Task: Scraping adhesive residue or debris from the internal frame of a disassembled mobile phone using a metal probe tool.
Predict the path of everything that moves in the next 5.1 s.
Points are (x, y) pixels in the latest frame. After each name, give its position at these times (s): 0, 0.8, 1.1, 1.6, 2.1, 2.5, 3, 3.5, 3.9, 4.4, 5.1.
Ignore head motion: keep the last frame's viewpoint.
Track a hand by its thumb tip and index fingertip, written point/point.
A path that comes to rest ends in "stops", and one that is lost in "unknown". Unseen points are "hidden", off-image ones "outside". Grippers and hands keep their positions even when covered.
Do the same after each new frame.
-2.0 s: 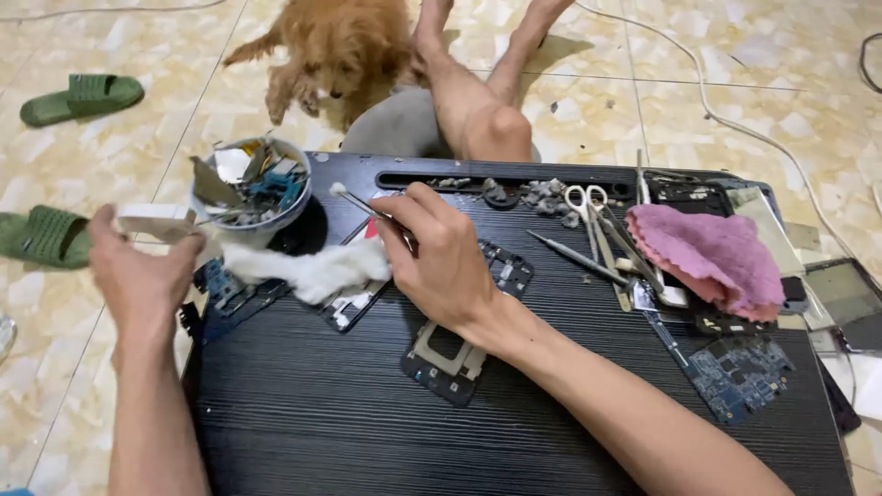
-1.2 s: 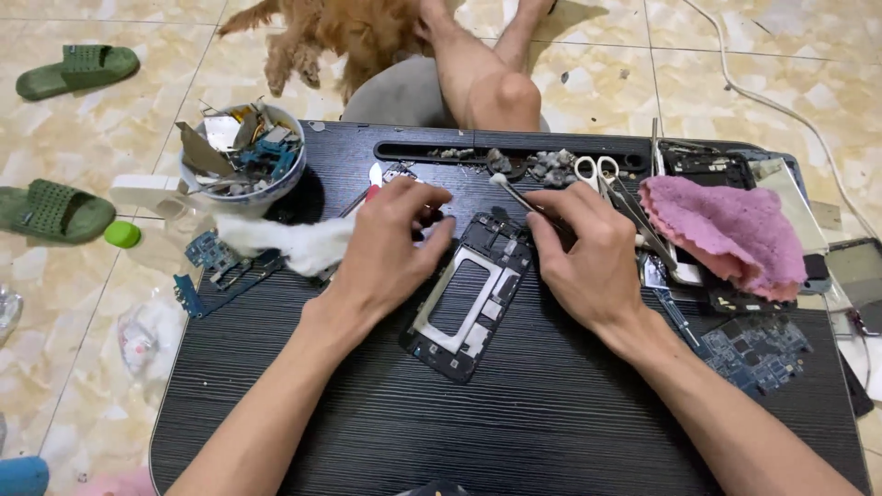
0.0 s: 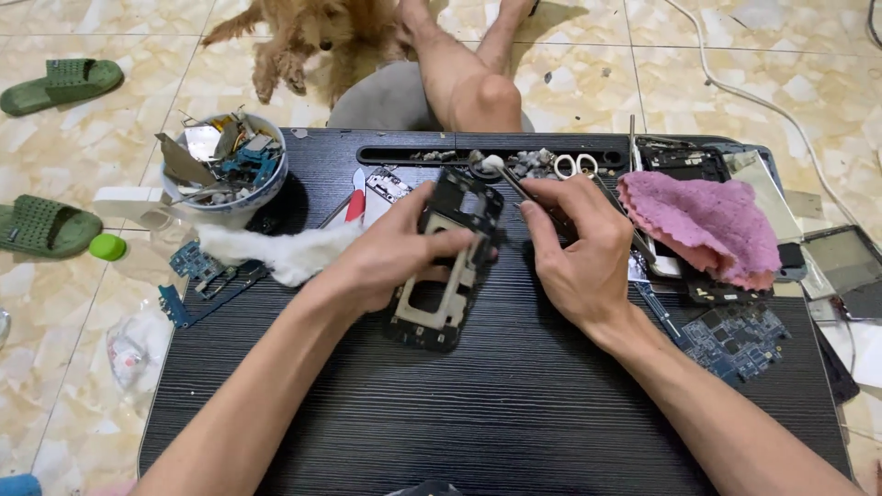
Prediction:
black phone internal frame: (444, 262) (431, 212) (425, 210) (423, 207) (422, 208) (422, 208) (428, 208) (426, 208) (423, 207) (427, 212) (409, 206)
metal tweezers probe: (524, 194) (490, 195) (481, 192) (470, 204) (472, 198) (476, 200) (487, 182) (479, 207) (475, 198) (473, 187) (505, 195)
small cotton ball: (492, 163) (456, 179) (453, 181) (443, 198) (447, 190) (452, 192) (460, 167) (453, 195) (452, 186) (450, 173) (479, 177)
left hand: (478, 238)/(470, 206) (376, 162)/(444, 151) (372, 157)/(434, 143) (374, 153)/(435, 137) (372, 156)/(430, 140) (370, 151)/(433, 138) (378, 153)/(439, 143) (373, 154)/(435, 139) (370, 156)/(431, 140) (374, 156)/(437, 145) (352, 166)/(425, 155)
right hand: (525, 198)/(519, 184) (504, 200)/(485, 189) (504, 196)/(481, 189) (496, 209)/(473, 205) (496, 208)/(472, 200) (501, 207)/(479, 199) (510, 186)/(485, 178) (506, 214)/(479, 205) (504, 206)/(479, 199) (499, 201)/(475, 189) (522, 198)/(505, 190)

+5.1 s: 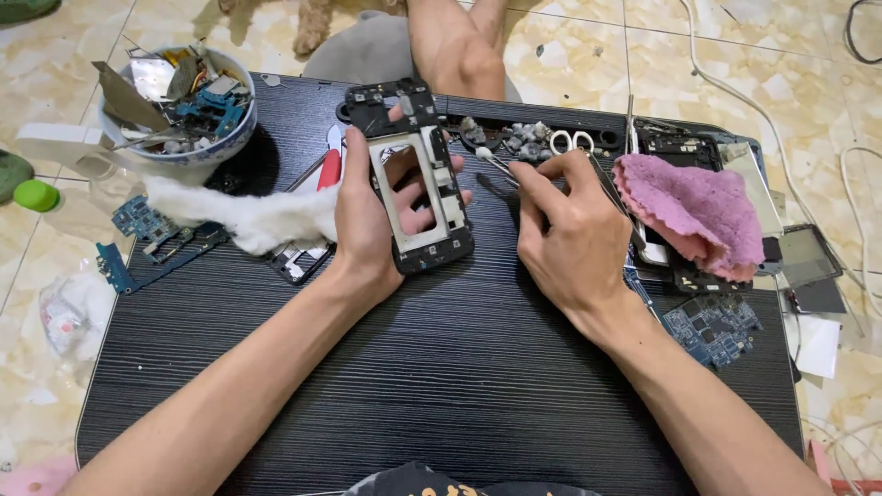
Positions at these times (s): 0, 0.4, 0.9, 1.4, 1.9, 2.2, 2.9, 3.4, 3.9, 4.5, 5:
black phone internal frame: (411, 176) (428, 185) (374, 210) (373, 216) (417, 224) (456, 210) stops
metal tweezers probe: (510, 174) (492, 181) (452, 172) (420, 175) (501, 166) (531, 160) (513, 166) (543, 169) (537, 172) stops
small cotton ball: (484, 153) (457, 156) (424, 159) (445, 146) (467, 131) hidden hidden hidden hidden hidden hidden
left hand: (347, 128)/(426, 124) (371, 121)/(441, 116) (289, 179)/(383, 163) (299, 182)/(373, 173) (352, 170)/(420, 146) (393, 140)/(475, 138) (402, 136)/(491, 153) (405, 140)/(490, 147) (396, 136)/(495, 154) (396, 134)/(498, 156) (400, 134)/(488, 150)
right hand: (527, 179)/(510, 168) (512, 191)/(496, 177) (476, 181)/(453, 174) (441, 192)/(422, 169) (516, 187)/(509, 167) (551, 172)/(541, 154) (538, 180)/(513, 155) (534, 178)/(510, 148) (530, 183)/(501, 153) stops

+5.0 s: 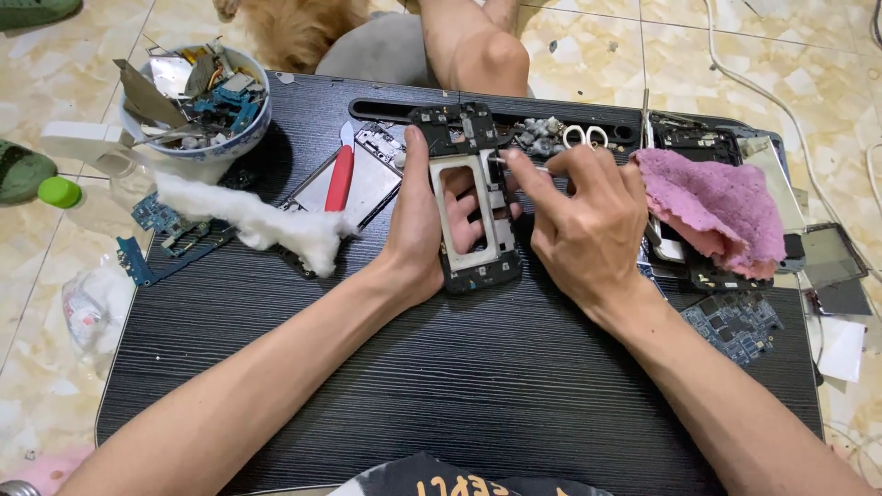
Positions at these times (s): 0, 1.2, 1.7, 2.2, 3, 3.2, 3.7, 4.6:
metal tweezers probe: (542, 168) (548, 163) (546, 166) (540, 171) (553, 211) (581, 162) (608, 156) (578, 186)
right hand: (537, 175)/(507, 150) (540, 172)/(510, 143) (543, 167)/(509, 144) (537, 187)/(507, 150) (539, 187)/(535, 147) (552, 162)/(554, 143) (583, 149)/(581, 134) (529, 181)/(543, 174)

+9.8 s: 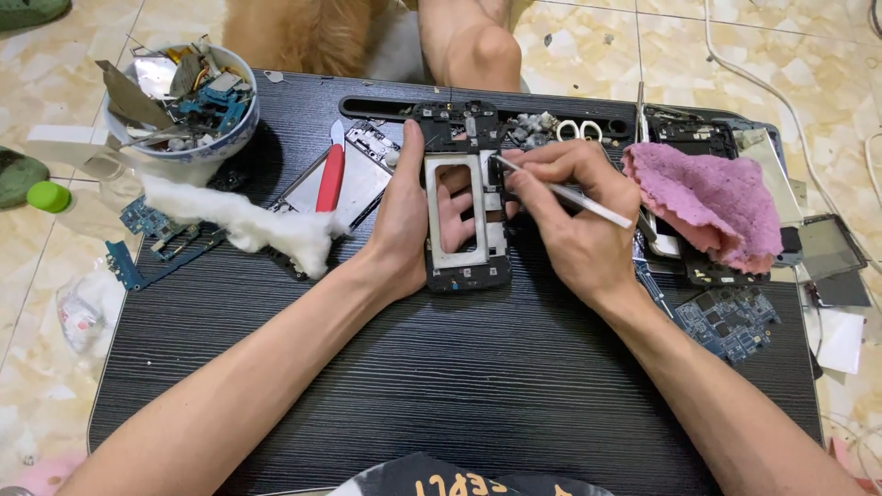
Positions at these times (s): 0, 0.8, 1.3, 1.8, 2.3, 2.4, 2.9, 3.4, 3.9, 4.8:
metal tweezers probe: (565, 192) (567, 191) (557, 197) (549, 207) (553, 197) (557, 196) (557, 197) (548, 207) (548, 203) (558, 199)

